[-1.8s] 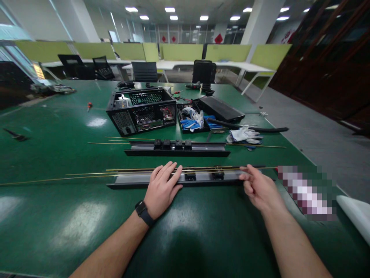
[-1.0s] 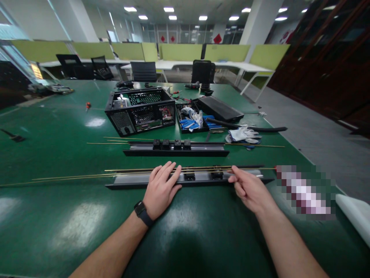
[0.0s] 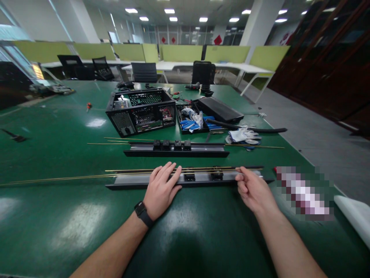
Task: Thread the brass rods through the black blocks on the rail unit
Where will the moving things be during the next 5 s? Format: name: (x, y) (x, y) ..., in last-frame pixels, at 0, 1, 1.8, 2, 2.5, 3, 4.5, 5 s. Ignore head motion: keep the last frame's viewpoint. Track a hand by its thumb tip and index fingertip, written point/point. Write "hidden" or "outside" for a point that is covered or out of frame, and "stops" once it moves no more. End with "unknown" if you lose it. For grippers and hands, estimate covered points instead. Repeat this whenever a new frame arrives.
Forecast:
long thin brass rod: (142, 175) (136, 175) (138, 175) (139, 175) (144, 174) (145, 174) (184, 172) (183, 172)

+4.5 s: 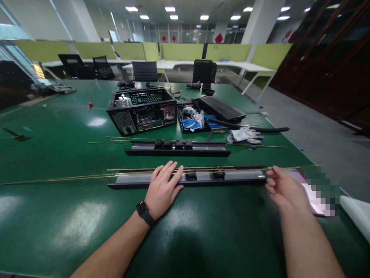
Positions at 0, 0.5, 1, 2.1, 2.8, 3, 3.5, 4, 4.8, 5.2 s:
long thin brass rod: (185, 171) (185, 171) (191, 171) (205, 171) (227, 171) (238, 171) stops
right hand: (274, 166)/(277, 169) (249, 165)/(247, 170) (262, 165)/(263, 171) (264, 166)/(261, 170) (269, 169)/(268, 171) (276, 169)/(276, 172) (276, 168)/(276, 171) (261, 166)/(263, 170) stops

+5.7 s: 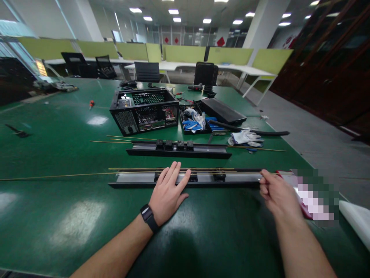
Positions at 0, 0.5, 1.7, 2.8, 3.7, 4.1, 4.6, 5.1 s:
long thin brass rod: (240, 172) (240, 172) hidden (193, 172) (189, 172) (154, 173) (150, 173) (144, 174)

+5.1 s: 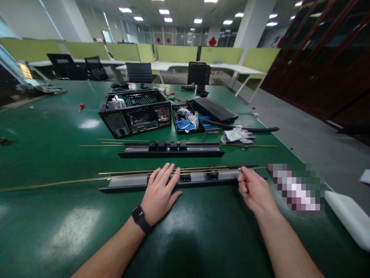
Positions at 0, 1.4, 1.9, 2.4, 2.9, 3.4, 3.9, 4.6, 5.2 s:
long thin brass rod: (136, 177) (128, 178) (125, 178) (126, 177) (128, 177) (133, 177) (139, 176) (142, 176) (145, 176)
right hand: (239, 165)/(238, 170) (226, 167)/(227, 175) (223, 168)/(223, 176) (223, 168)/(221, 173) (227, 169)/(229, 174) (239, 166)/(237, 170) (253, 166)/(251, 169) (253, 166)/(251, 168) (243, 167)/(243, 171)

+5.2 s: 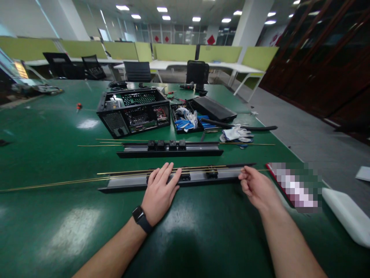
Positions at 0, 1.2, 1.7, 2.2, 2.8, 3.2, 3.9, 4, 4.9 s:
long thin brass rod: (145, 175) (181, 172) (182, 171) (185, 170) (197, 170) (205, 170) (220, 169) (220, 169) (232, 170)
right hand: (243, 166)/(242, 169) (249, 164)/(249, 169) (239, 164)/(239, 169) (240, 165)/(239, 169) (245, 164)/(246, 171) (249, 164)/(247, 168) (247, 164)/(245, 168) (240, 165)/(241, 169) (259, 167)/(261, 170)

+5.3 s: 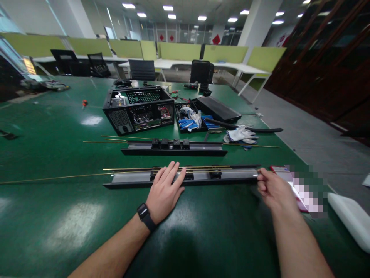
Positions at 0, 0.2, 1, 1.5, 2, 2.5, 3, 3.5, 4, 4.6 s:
long thin brass rod: (232, 170) (229, 170) (211, 170) (200, 170) (191, 170) (188, 170) (152, 173) (147, 172) (143, 173) (138, 173)
right hand: (259, 168)/(261, 172) (254, 166)/(258, 172) (236, 167)/(234, 173) (246, 166)/(243, 168) (247, 165)/(243, 168) (239, 165)/(237, 171) (237, 167)/(237, 173) (235, 165)/(234, 173) (238, 165)/(236, 172) (242, 165)/(240, 169)

